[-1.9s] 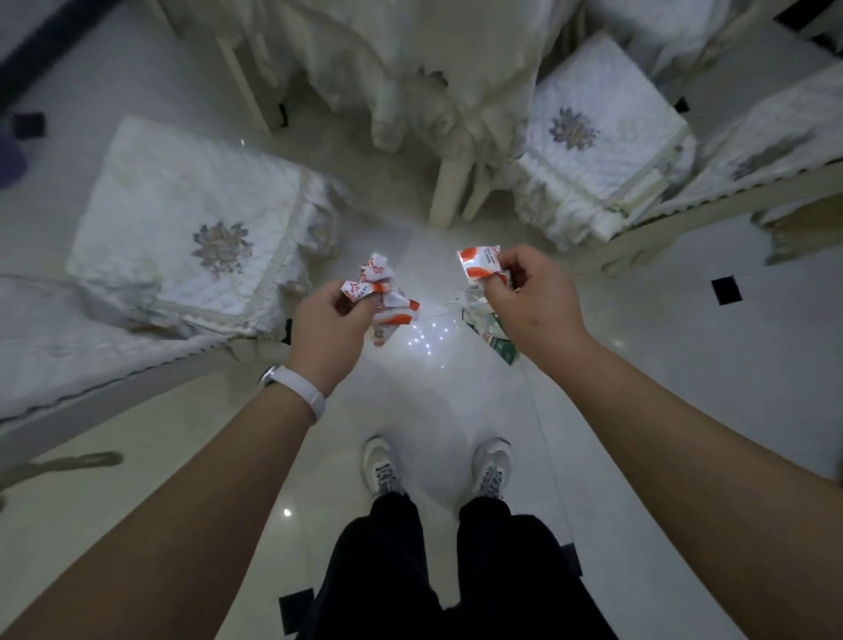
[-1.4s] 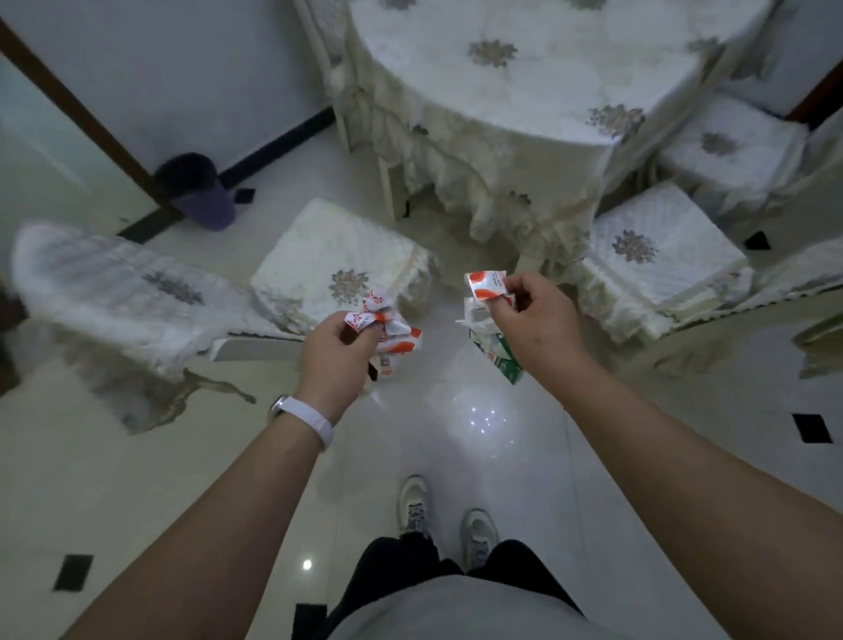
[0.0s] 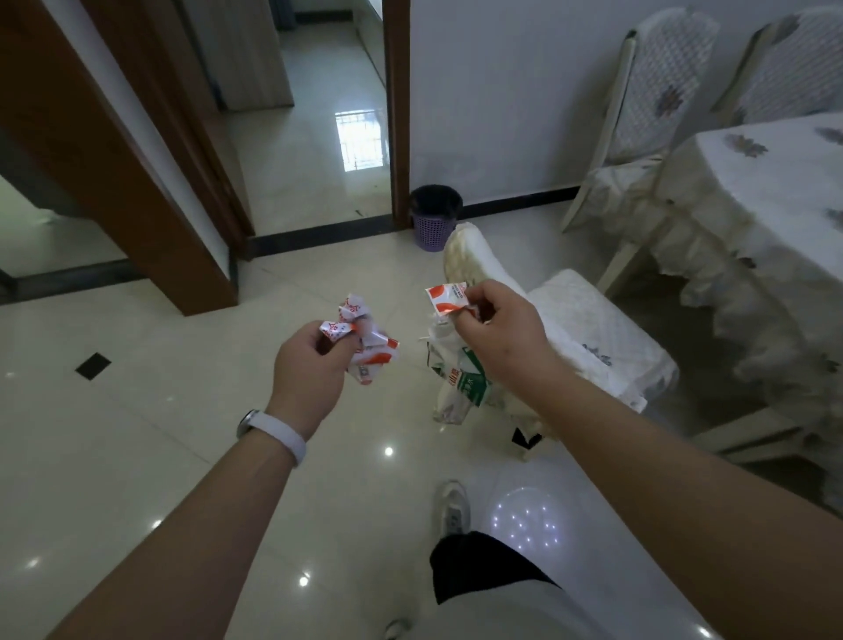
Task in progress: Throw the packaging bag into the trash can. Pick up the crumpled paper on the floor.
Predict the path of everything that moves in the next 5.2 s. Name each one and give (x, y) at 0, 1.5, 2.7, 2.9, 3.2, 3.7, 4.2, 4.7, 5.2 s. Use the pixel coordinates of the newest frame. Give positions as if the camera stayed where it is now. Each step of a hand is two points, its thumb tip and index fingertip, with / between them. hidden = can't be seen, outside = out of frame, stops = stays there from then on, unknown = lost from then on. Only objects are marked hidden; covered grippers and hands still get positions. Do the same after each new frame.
orange and white wrapper: (364, 342) (326, 39) (430, 29) (431, 39) (434, 74) (436, 150) (442, 152) (442, 152) hidden
green, white and orange packaging bag: (453, 352) (395, 110) (463, 79) (458, 82) (452, 103) (444, 174) hidden hidden hidden
left hand: (354, 332)/(353, 348) (335, 89)/(337, 90) (423, 74)/(422, 77) (425, 84)/(425, 83) (428, 114)/(426, 113) (428, 178)/(429, 178) (430, 178)/(430, 177) (443, 125)/(449, 123) (467, 81)/(478, 80)
right hand: (455, 308)/(455, 302) (401, 91)/(404, 89) (470, 74)/(469, 72) (465, 78)/(464, 77) (458, 104)/(457, 100) (447, 178)/(447, 174) (445, 181)/(449, 185) (458, 122)/(465, 129) (478, 81)/(491, 91)

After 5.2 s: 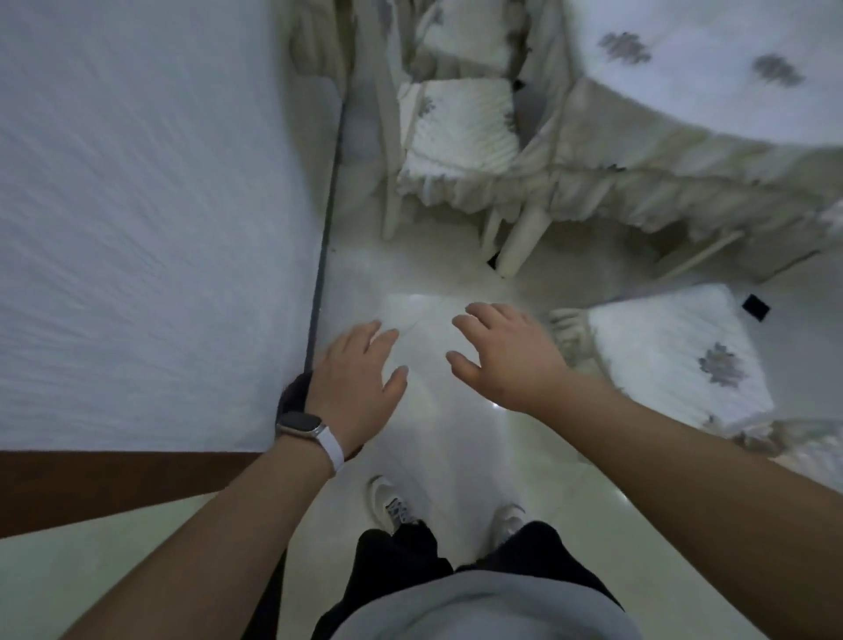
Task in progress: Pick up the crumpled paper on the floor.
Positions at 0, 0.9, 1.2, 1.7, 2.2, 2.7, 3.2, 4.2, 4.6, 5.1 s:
left hand: (402, 366)/(390, 331) outside outside outside outside outside outside outside outside outside
right hand: (452, 354)/(465, 329) outside outside outside outside outside outside outside outside outside

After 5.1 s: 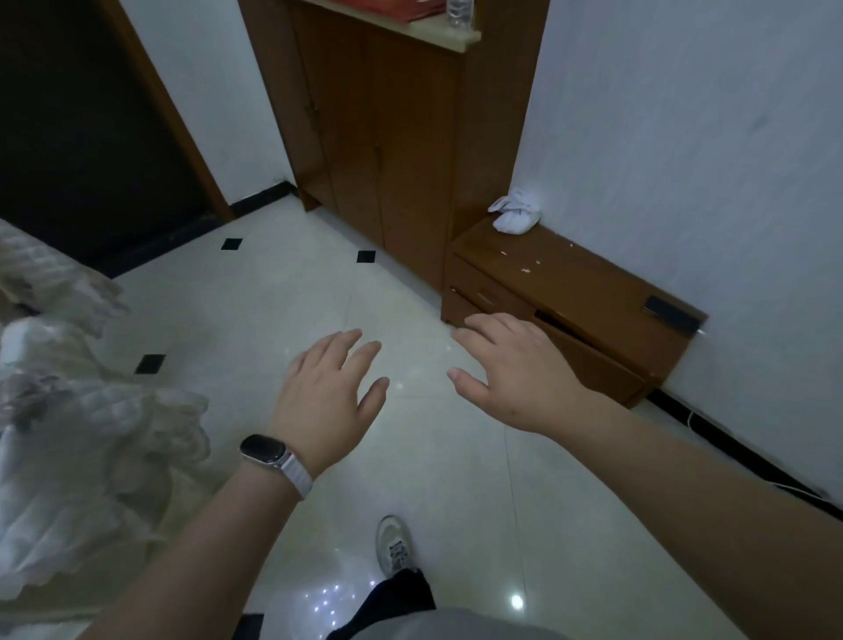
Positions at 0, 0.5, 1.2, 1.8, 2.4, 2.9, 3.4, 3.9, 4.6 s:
left hand: (379, 383)/(370, 350) (327, 232)/(322, 214) (292, 136)/(281, 127) (203, 108)/(195, 107) (89, 96)/(77, 88) (22, 64)/(5, 63) outside outside outside
right hand: (455, 373)/(460, 338) (375, 232)/(388, 221) (320, 124)/(317, 119) (224, 96)/(222, 93) (105, 76)/(106, 76) (44, 61)/(36, 62) outside outside outside

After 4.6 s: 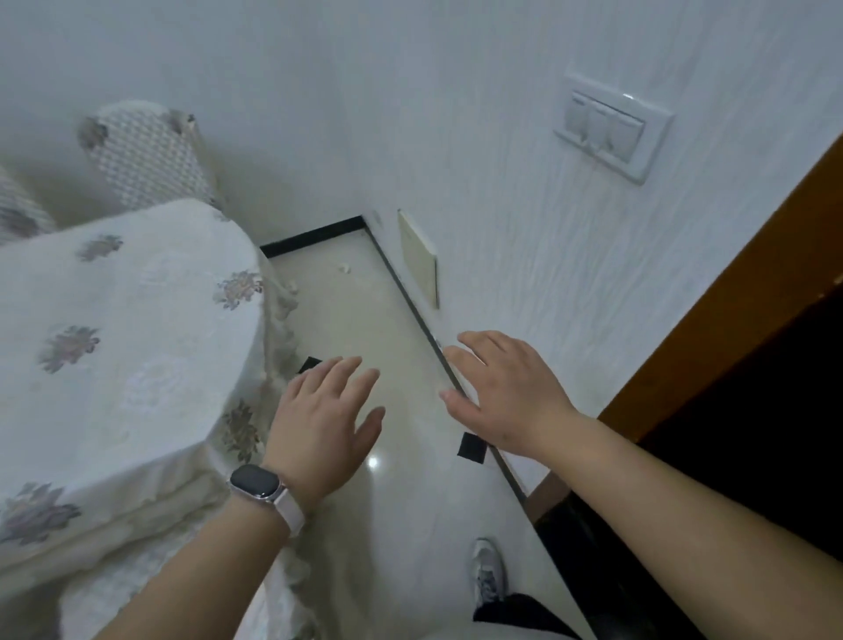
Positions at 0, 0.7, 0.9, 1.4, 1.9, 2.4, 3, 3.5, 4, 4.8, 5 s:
round crumpled paper ball: (292, 288) (292, 288) (292, 288) (292, 288) (292, 288) (292, 288) (292, 288) (292, 288) (292, 288) (296, 285) (300, 268)
ragged crumpled white paper: (344, 268) (344, 268) (344, 268) (344, 268) (344, 268) (344, 268) (344, 268) (344, 268) (344, 268) (338, 262) (332, 251)
left hand: (376, 412)/(366, 380) (337, 260)/(330, 256) (310, 224)/(305, 220) (273, 181)/(268, 172) (275, 145)/(270, 141) (267, 136)/(262, 130) (265, 150)/(264, 145) (288, 206)/(286, 207) (298, 272)/(295, 269) (297, 280)/(293, 276) (301, 262)/(297, 259)
right hand: (447, 391)/(453, 353) (380, 239)/(385, 230) (346, 201)/(352, 194) (303, 155)/(310, 150) (300, 136)/(302, 134) (292, 120)/(295, 122) (287, 135)/(290, 134) (313, 201)/(313, 199) (339, 256)/(332, 253) (339, 261)/(338, 261) (332, 250)/(331, 250)

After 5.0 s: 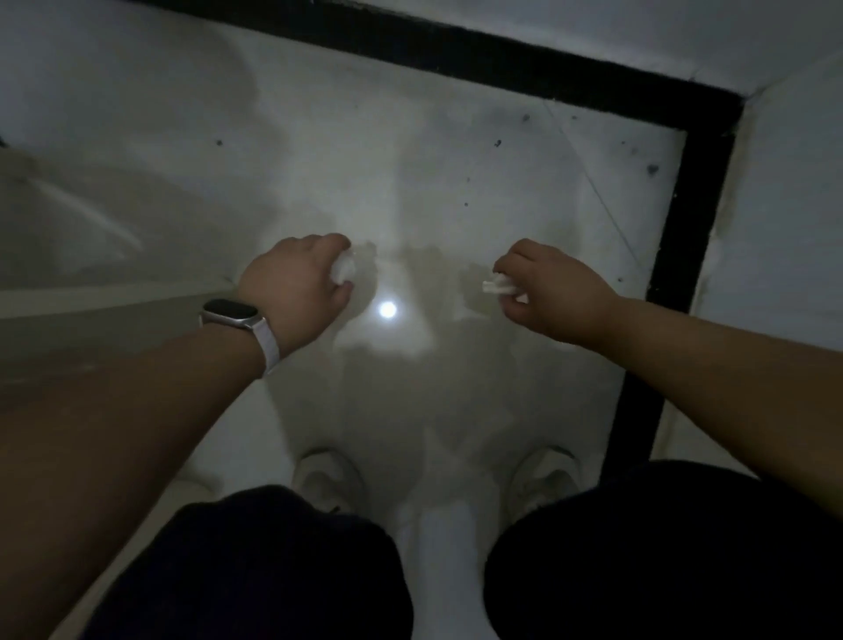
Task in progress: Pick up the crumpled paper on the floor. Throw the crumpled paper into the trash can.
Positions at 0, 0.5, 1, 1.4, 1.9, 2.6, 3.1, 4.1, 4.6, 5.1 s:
round crumpled paper ball: (342, 267) (188, 202) hidden hidden hidden hidden hidden hidden hidden hidden

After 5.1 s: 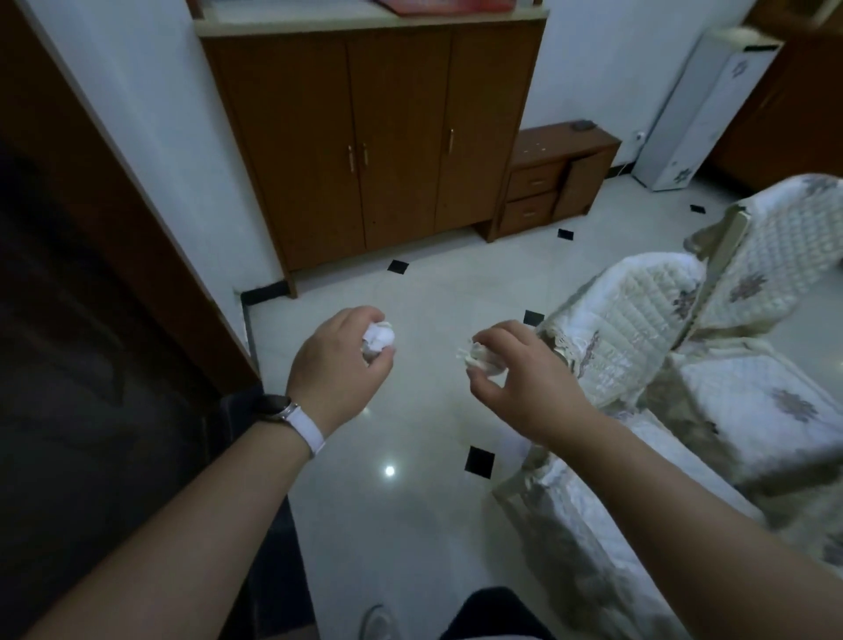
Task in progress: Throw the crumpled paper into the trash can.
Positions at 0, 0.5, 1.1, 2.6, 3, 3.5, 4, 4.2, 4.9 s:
round crumpled paper ball: (378, 338) (404, 231) (445, 140) (575, 76) (615, 75) (662, 63) (720, 74) (759, 73) outside
ragged crumpled white paper: (481, 356) (463, 240) (491, 148) (600, 90) (638, 87) (680, 69) (737, 86) (779, 85) outside
left hand: (385, 347)/(378, 320) (411, 236)/(407, 219) (449, 144)/(449, 133) (575, 80)/(581, 73) (616, 78)/(622, 73) (662, 65)/(669, 61) (720, 76)/(728, 73) (759, 75)/(768, 71) outside
right hand: (470, 370)/(473, 344) (459, 246)/(460, 234) (487, 151)/(490, 143) (594, 91)/(601, 89) (632, 88)/(639, 85) (674, 69)/(683, 67) (732, 85)/(741, 85) (774, 84)/(784, 83) outside

